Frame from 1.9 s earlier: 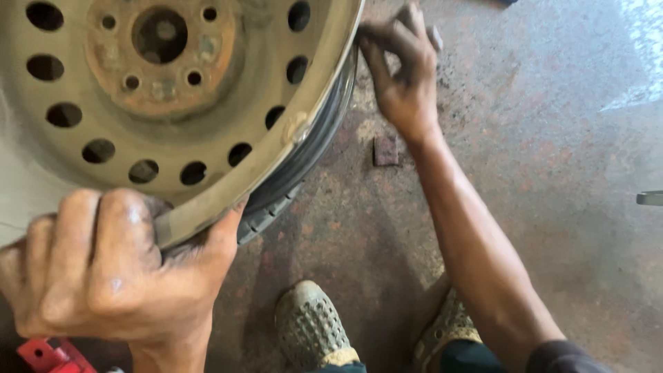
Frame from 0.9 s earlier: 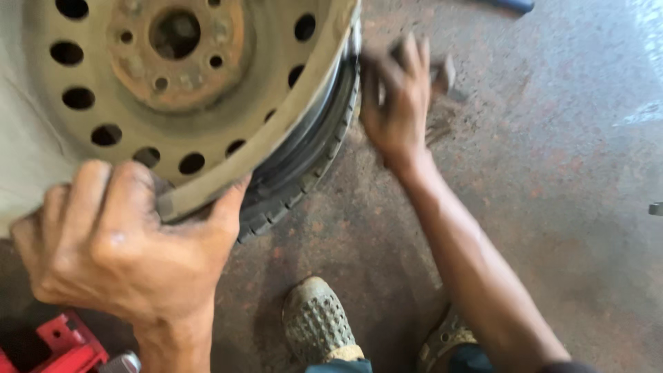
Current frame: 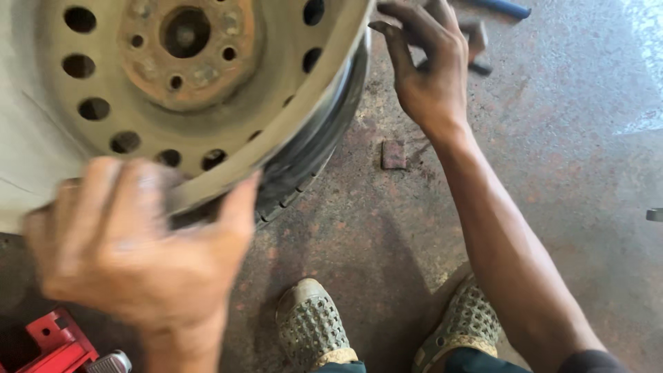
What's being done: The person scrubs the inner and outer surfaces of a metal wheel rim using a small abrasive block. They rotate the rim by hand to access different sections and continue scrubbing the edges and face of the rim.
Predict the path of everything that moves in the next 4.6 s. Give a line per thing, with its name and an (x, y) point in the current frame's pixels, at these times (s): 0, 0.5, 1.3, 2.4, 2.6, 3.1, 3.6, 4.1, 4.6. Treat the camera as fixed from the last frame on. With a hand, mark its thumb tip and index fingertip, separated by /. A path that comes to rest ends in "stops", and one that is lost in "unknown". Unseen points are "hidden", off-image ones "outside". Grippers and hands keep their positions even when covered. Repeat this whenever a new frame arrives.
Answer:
steel wheel rim: (171, 81) (176, 73) (179, 63) (169, 92) (170, 84) (165, 91) (155, 89) (153, 70) (161, 57)
small black-handled knife: (440, 52) (457, 38) (414, 87) (443, 116) (442, 114) (453, 63) (465, 9) (427, 111) (436, 63)
left hand: (224, 171)/(168, 195) (259, 160)/(201, 183) (263, 162)/(192, 197) (265, 176)/(200, 198) (270, 154)/(195, 193) (151, 204)/(95, 213) (280, 150)/(217, 171) (272, 121)/(215, 155) (280, 122)/(216, 159)
right hand: (394, 31)/(384, 8) (388, 47)/(382, 45) (379, 73)/(375, 68) (372, 92)/(365, 82) (372, 98)/(366, 87) (409, 44)/(417, 20) outside (368, 89)/(364, 88) (379, 44)/(376, 39)

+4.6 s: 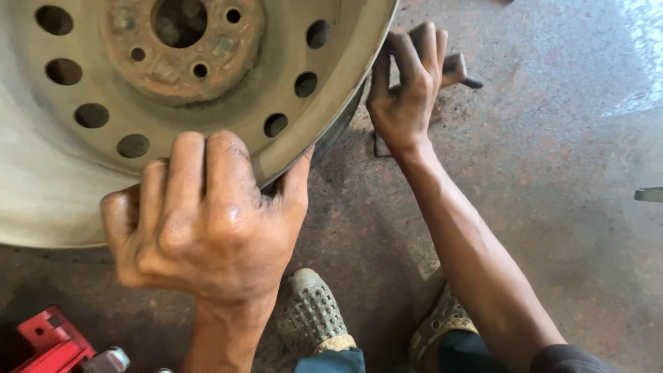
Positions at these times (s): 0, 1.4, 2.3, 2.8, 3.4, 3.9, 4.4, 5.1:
steel wheel rim: (176, 78) (176, 87) (165, 81) (150, 113) (155, 61) (161, 74) (177, 65) (178, 82)
small black-handled knife: (443, 69) (421, 150) (395, 131) (411, 92) (434, 35) (438, 75) (403, 107) (439, 90)
left hand: (299, 139)/(234, 179) (294, 127)/(232, 181) (279, 149)/(224, 180) (160, 235)/(78, 242) (270, 208)/(195, 201) (290, 127)/(237, 166) (285, 127)/(224, 163) (285, 133)/(232, 174)
right hand: (385, 52)/(382, 46) (364, 137)/(362, 130) (360, 119)/(358, 114) unknown

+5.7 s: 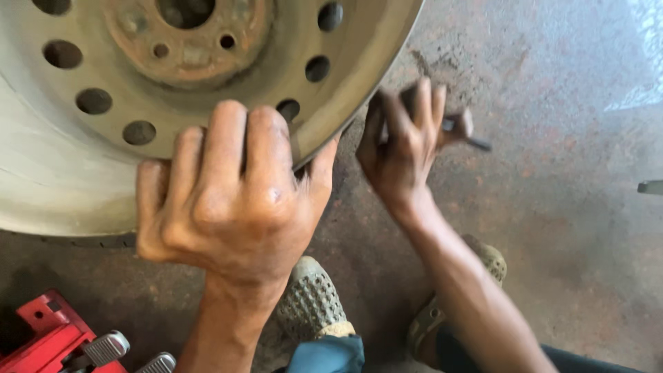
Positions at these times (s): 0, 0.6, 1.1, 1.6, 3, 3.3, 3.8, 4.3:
steel wheel rim: (181, 70) (183, 77) (171, 78) (156, 72) (170, 61) stops
small black-handled knife: (445, 125) (456, 119) hidden hidden (428, 123) (415, 122) (438, 72) (471, 33)
left hand: (314, 113)/(264, 141) (312, 124)/(262, 140) (222, 161)/(151, 146) (282, 137)/(215, 165) (288, 127)/(211, 163) (279, 130)/(210, 163) (266, 150)/(199, 173) (265, 140)/(188, 173)
right hand: (379, 96)/(376, 95) (376, 109)/(373, 96) outside unknown

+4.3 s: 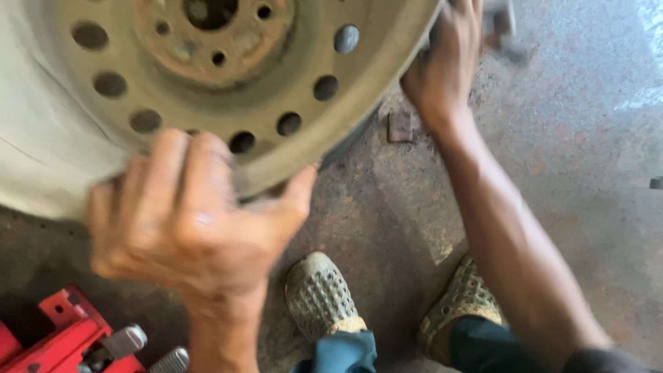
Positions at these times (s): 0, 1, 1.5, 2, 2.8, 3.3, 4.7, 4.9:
steel wheel rim: (202, 70) (220, 70) (224, 36) outside outside outside (200, 3) outside
small black-handled knife: (487, 39) (428, 130) (463, 124) (444, 132) stops
small brown abrasive block: (400, 127) (400, 127) (400, 127) (433, 119) outside outside outside outside
left hand: (288, 145)/(215, 176) (267, 173)/(212, 183) (260, 138)/(205, 139) (334, 98)/(293, 74) (322, 107)/(292, 110) (310, 138)/(284, 120) (294, 126)/(265, 126) (291, 125)/(264, 118)
right hand: (405, 39)/(404, 14) (394, 100)/(388, 100) (435, 82)/(430, 66) (408, 126)/(416, 119) outside outside outside outside

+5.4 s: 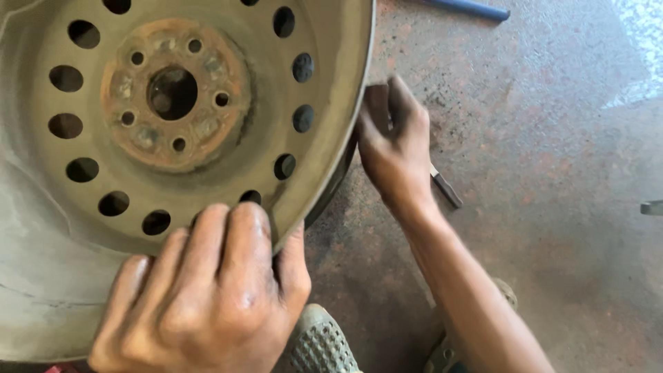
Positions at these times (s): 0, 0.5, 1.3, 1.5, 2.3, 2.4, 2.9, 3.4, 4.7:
steel wheel rim: (168, 124) (182, 123) (184, 133) (177, 124) (175, 144) (173, 142) (192, 132) (205, 149) (193, 127)
small brown abrasive block: (377, 106) (391, 57) (379, 72) (369, 145) (374, 128) (375, 126) (377, 145) (401, 81) hidden
left hand: (272, 218)/(244, 223) (276, 216)/(247, 224) (266, 198)/(239, 215) (264, 198)/(238, 217) (277, 198)/(226, 231) (275, 192)/(219, 236) (271, 212)/(214, 249) (265, 227)/(205, 275) (273, 245)/(215, 257)
right hand: (359, 79)/(374, 49) (366, 62)/(369, 43) (358, 90)/(361, 88) (353, 135)/(355, 132) (357, 48)/(368, 29) (347, 110)/(357, 94) (359, 124)/(362, 134) (364, 101)/(376, 82) (372, 124)/(350, 79)

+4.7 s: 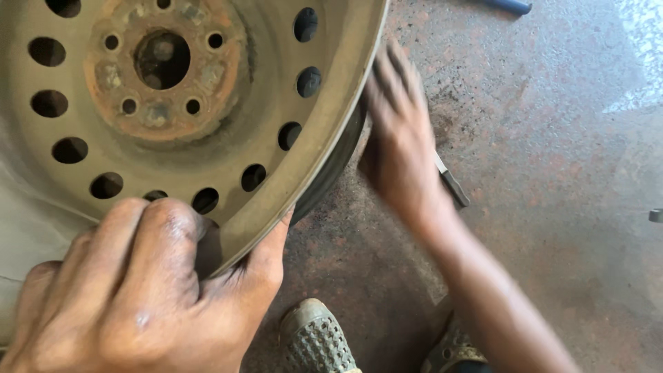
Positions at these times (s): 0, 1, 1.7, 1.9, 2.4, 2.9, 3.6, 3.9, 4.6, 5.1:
steel wheel rim: (166, 104) (119, 122) (150, 90) (158, 81) (155, 91) (140, 117) (129, 149) (137, 139) (135, 160) (125, 154)
small brown abrasive block: hidden hidden (405, 105) (416, 70) (411, 0) (387, 100) (349, 204) (397, 41) (382, 126) (406, 32)
left hand: (258, 241)/(189, 254) (242, 199)/(179, 265) (268, 254)/(195, 263) (273, 250)/(194, 265) (270, 245)/(189, 250) (259, 221)/(188, 266) (270, 203)/(190, 251) (196, 263)/(115, 269) (272, 215)/(188, 262) (267, 221)/(182, 268)
right hand: (374, 112)/(351, 59) (369, 138)/(339, 98) (388, 101)/(403, 74) (377, 51)/(386, 54) (357, 30)/outside (344, 73)/(355, 71) (330, 158)/(350, 151) (362, 48)/(388, 26) (353, 91)/(366, 107) (380, 24)/(378, 24)

